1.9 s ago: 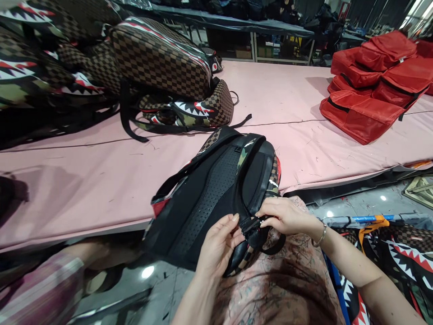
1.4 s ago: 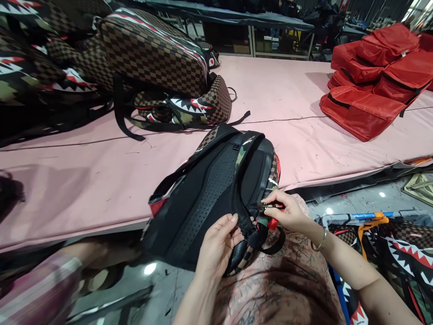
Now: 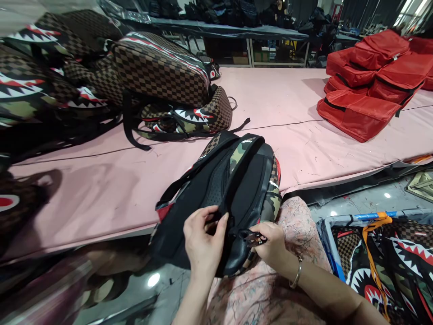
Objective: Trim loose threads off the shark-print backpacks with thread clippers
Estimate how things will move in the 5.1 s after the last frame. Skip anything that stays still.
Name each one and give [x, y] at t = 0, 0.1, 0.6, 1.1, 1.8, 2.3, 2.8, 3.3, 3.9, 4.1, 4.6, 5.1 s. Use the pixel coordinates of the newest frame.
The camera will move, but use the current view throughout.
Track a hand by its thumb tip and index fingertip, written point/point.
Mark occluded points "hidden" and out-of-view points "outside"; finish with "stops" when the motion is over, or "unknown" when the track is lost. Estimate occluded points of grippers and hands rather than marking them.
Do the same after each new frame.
thread clippers with red tassel: [254, 237] [254, 238] [265, 219] [249, 233] [259, 219] [258, 226] [260, 234] [262, 229] [260, 229] [259, 231] [255, 243] [258, 246]
left hand: [228, 218]/[220, 212] [232, 227]/[233, 218] [240, 237]/[242, 236] [241, 241]/[246, 237] [229, 234]/[228, 235] [230, 233]/[230, 236] [234, 235]/[237, 234] [238, 238]/[237, 240] [244, 241]/[241, 244] [243, 236]/[236, 242] [241, 241]/[241, 243] [235, 245]/[230, 249]
right hand: [256, 236]/[250, 236] [255, 236]/[250, 236] [257, 230]/[254, 227] [249, 230]/[244, 232] [251, 224]/[252, 221] [247, 236]/[254, 233] [263, 238]/[258, 238] [259, 235]/[257, 232] [253, 233]/[257, 236] [254, 235]/[259, 240] [257, 241]/[252, 245] [258, 238]/[256, 243]

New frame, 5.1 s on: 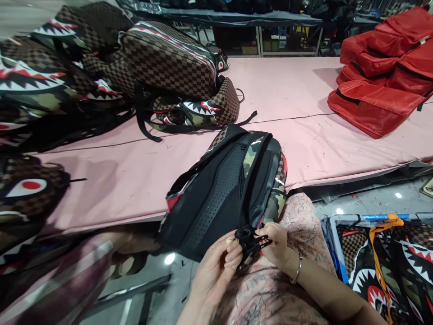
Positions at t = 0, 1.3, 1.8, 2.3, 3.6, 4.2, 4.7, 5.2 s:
thread clippers with red tassel: [260, 242] [277, 230] [276, 232] [260, 226] [267, 234] [282, 233] stops
left hand: [237, 241]/[232, 244] [247, 237]/[247, 231] [251, 239]/[249, 233] [242, 235]/[244, 231] [256, 238]/[251, 235] stops
right hand: [260, 235]/[259, 239] [270, 236]/[272, 236] [268, 239]/[270, 237] [253, 236]/[255, 227] [261, 238]/[268, 241] [271, 239]/[277, 239] stops

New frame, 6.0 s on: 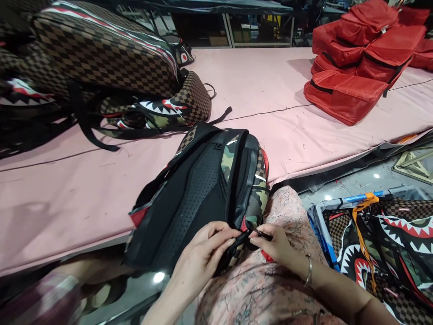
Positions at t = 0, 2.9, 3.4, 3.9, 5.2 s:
checkered camo shark-print backpack: [202, 198] hidden [187, 212] [187, 214] [238, 132]
thread clippers with red tassel: [261, 234] hidden [266, 226] [257, 232] hidden

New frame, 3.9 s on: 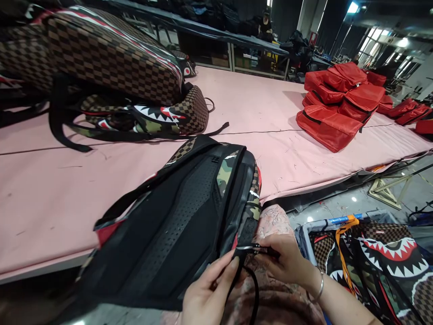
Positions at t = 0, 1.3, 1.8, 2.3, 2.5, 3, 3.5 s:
checkered camo shark-print backpack: [183, 227] [240, 149] [217, 164] [182, 185] [174, 189] stops
thread clippers with red tassel: [255, 249] hidden hidden [280, 222] [273, 226] [257, 232] [252, 234]
right hand: [259, 261]/[256, 250] [245, 180]/[252, 174] unknown

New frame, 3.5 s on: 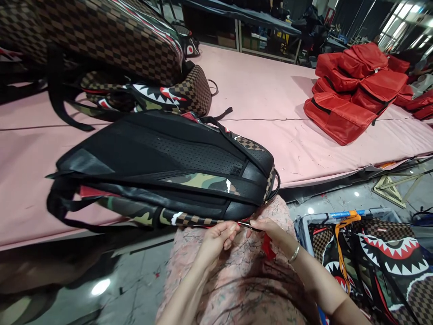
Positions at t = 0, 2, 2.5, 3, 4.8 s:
checkered camo shark-print backpack: [169, 172] hidden hidden [177, 106] hidden
thread clippers with red tassel: [249, 225] [285, 225] [286, 201] [287, 149] hidden
right hand: [251, 223]/[249, 237] [288, 224]/[277, 233] unknown

